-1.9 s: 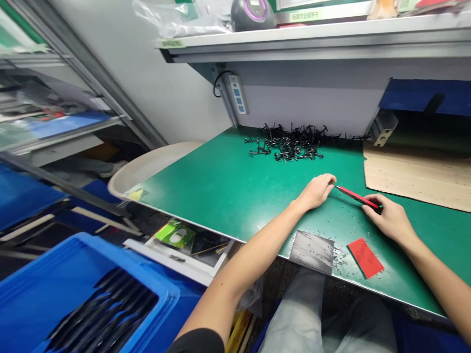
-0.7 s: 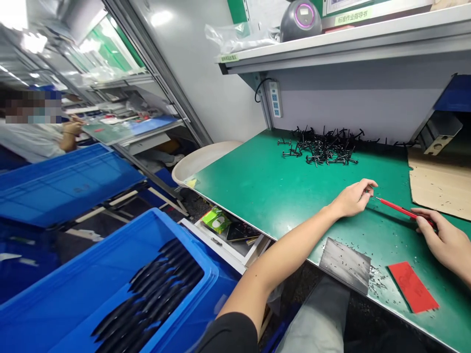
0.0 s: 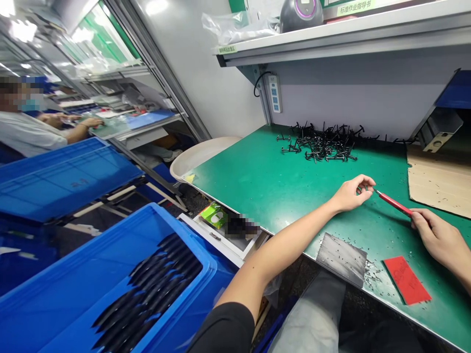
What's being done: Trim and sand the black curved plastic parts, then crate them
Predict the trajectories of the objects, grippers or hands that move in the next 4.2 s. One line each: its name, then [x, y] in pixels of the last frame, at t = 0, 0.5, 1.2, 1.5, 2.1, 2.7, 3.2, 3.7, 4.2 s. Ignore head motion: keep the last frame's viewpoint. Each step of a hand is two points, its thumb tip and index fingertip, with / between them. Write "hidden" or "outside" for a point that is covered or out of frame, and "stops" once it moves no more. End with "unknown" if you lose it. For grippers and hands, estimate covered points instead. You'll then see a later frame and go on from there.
left hand: [372, 192]/[374, 187] [377, 195]/[373, 194] [373, 197]/[371, 197] [372, 196]/[371, 196] [369, 191]/[367, 192] [374, 193]/[370, 194] stops

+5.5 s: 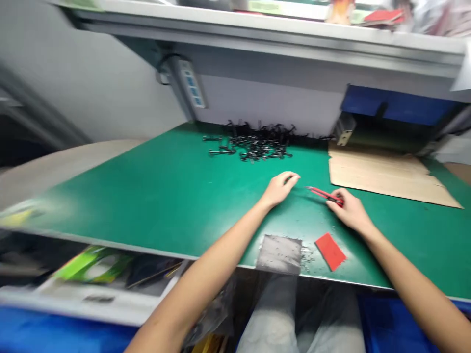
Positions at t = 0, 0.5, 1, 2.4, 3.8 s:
red utility knife: [325, 195] [324, 191] [332, 190] [343, 202] [343, 202]
right hand: [326, 201]/[330, 200] [322, 199]/[331, 195] [329, 195]/[340, 198] [360, 128]/[363, 129] [392, 191]/[377, 209]

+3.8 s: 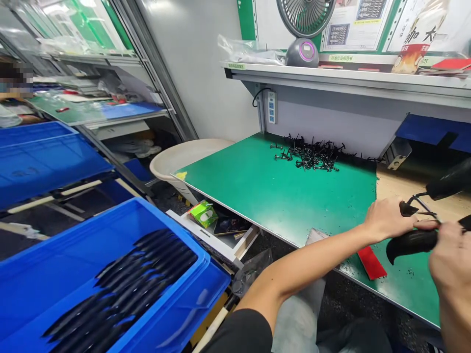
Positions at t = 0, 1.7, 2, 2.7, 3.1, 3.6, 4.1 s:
black plastic sprue: [425, 207] hidden [409, 186] [378, 195] [359, 201] [349, 141] hidden
black curved plastic part: [411, 244] [376, 223] stops
black curved plastic part: hidden hidden [430, 188] [359, 225] [349, 225] [335, 205] [317, 271]
left hand: [430, 220]/[413, 217] [439, 268]/[437, 262] [350, 189]/[357, 187] [360, 236]/[355, 227] [344, 226]/[351, 221] [332, 213]/[333, 204] [314, 288]/[306, 274]

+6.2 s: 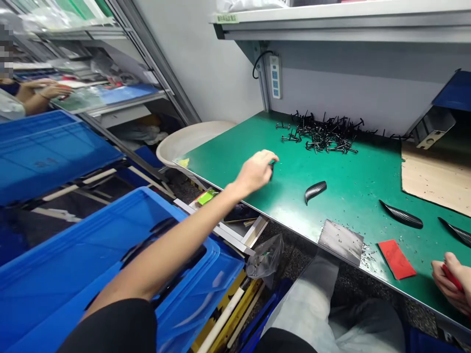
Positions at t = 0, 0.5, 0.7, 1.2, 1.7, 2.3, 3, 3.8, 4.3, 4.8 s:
red utility knife: hidden hidden hidden [399, 265] [354, 301] [417, 256] outside [403, 289] [395, 307] outside
black curved plastic part: [402, 216] [402, 216] [402, 216] [402, 216] [402, 216] [402, 216] [414, 212] [379, 288] [400, 303] outside
black curved plastic part: [315, 191] [330, 197] [343, 235] [333, 271] [334, 300] [347, 233] [355, 193] [352, 196] stops
left hand: [276, 169]/[283, 167] [328, 208]/[324, 206] [329, 244]/[330, 245] [331, 280]/[319, 268] [323, 281]/[311, 287] [333, 250]/[330, 255] [360, 201]/[369, 197] [374, 285]/[371, 308] [382, 290]/[373, 311] [440, 306]/[438, 319]

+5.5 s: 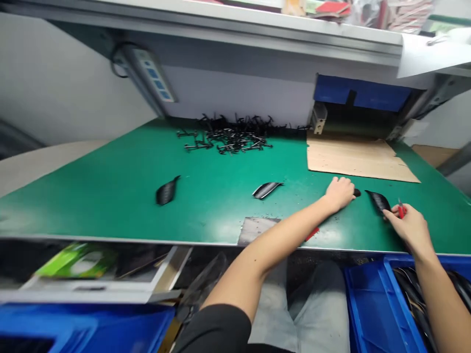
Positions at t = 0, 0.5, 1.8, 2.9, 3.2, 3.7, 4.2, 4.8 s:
red utility knife: [400, 211] hidden [294, 272] [355, 185] [308, 196] [314, 205] stops
red sanding pad: [313, 233] [313, 233] [313, 233] [313, 233] [313, 233] [305, 224] [247, 272] [219, 296]
black curved plastic part: [379, 203] [289, 228] stops
black curved plastic part: [355, 192] [271, 240] [262, 282] [360, 222] [352, 221] [330, 217] stops
black curved plastic part: [167, 191] [167, 191] [167, 191] [167, 191] [167, 179] [194, 291] [219, 284] [214, 286]
left hand: [356, 197]/[351, 192] [288, 231]/[282, 247] [273, 279]/[270, 293] [173, 209]/[161, 228] [180, 190]/[165, 192] [178, 262]/[196, 278] [190, 237]/[212, 263] [186, 238]/[206, 270]
right hand: [383, 207]/[395, 213] [335, 217]/[356, 232] [286, 276]/[288, 275] [351, 186]/[357, 199] [308, 193]/[317, 190] [300, 227]/[306, 218] [241, 284]/[232, 251] [223, 305]/[206, 272]

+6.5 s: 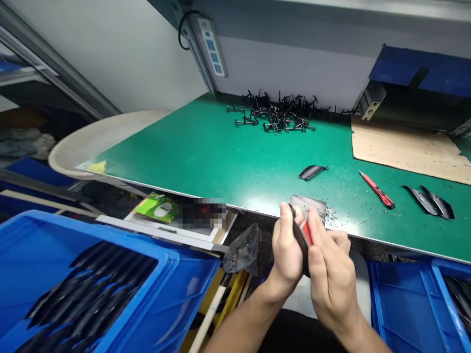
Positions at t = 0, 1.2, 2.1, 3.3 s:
black curved plastic part: [300, 240] [295, 235] [299, 231] [298, 220]
left hand: [278, 194]/[288, 228] [284, 191]/[293, 224] [293, 192]/[298, 223] [273, 173]/[281, 205]
right hand: [310, 261]/[309, 227] [308, 255]/[309, 224] [311, 251]/[314, 222] [308, 246]/[310, 214]

